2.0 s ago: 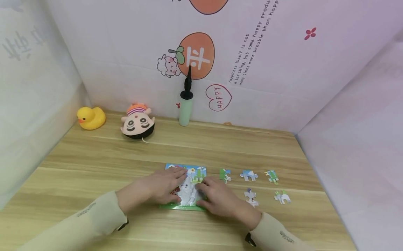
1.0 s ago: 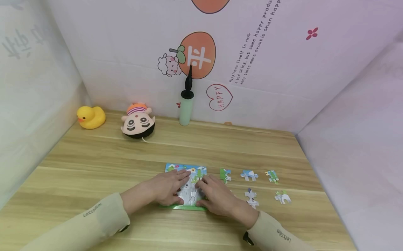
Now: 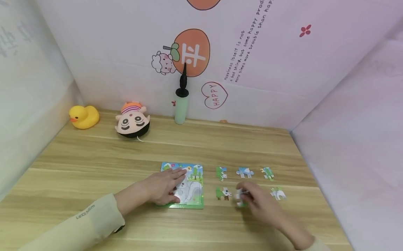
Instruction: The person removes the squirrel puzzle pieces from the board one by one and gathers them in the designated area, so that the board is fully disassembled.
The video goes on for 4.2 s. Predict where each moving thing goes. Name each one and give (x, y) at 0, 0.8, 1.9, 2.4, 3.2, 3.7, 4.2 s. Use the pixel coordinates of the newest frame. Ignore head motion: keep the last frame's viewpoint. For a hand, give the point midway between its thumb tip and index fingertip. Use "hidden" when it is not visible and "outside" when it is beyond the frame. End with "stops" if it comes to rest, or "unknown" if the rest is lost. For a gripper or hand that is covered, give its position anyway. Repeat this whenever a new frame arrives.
white and green corner puzzle piece: (240, 199) (288, 222) (281, 213) (281, 213) (279, 208) stops
right hand: (242, 194) (287, 216) (279, 207) (279, 209) (242, 189) (195, 192) (185, 196)

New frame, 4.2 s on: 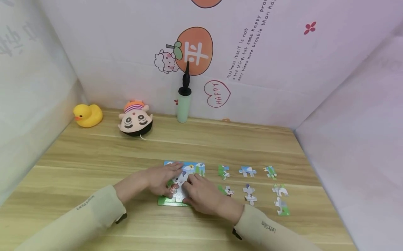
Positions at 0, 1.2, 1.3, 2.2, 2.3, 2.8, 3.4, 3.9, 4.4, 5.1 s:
gray squirrel body puzzle piece: (180, 197) (198, 194) (210, 196) (251, 218) stops
left hand: (182, 183) (182, 183) (182, 183) (182, 183) (182, 183) (182, 183) (181, 182) (168, 179) (170, 183) (170, 183)
right hand: (188, 195) (204, 194) (214, 195) (255, 217) (255, 217) (255, 217) (242, 202) (187, 190) (174, 195) (172, 192)

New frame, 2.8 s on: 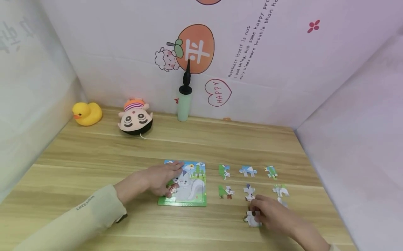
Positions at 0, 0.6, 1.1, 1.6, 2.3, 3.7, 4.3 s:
green and brown corner puzzle piece: (168, 197) (168, 197) (168, 197) (168, 197) (167, 194) (224, 222) (225, 222)
left hand: (182, 183) (182, 182) (168, 179) (170, 182) stops
right hand: (256, 218) (242, 203) (187, 190) (174, 195) (172, 192) (227, 216) (227, 216)

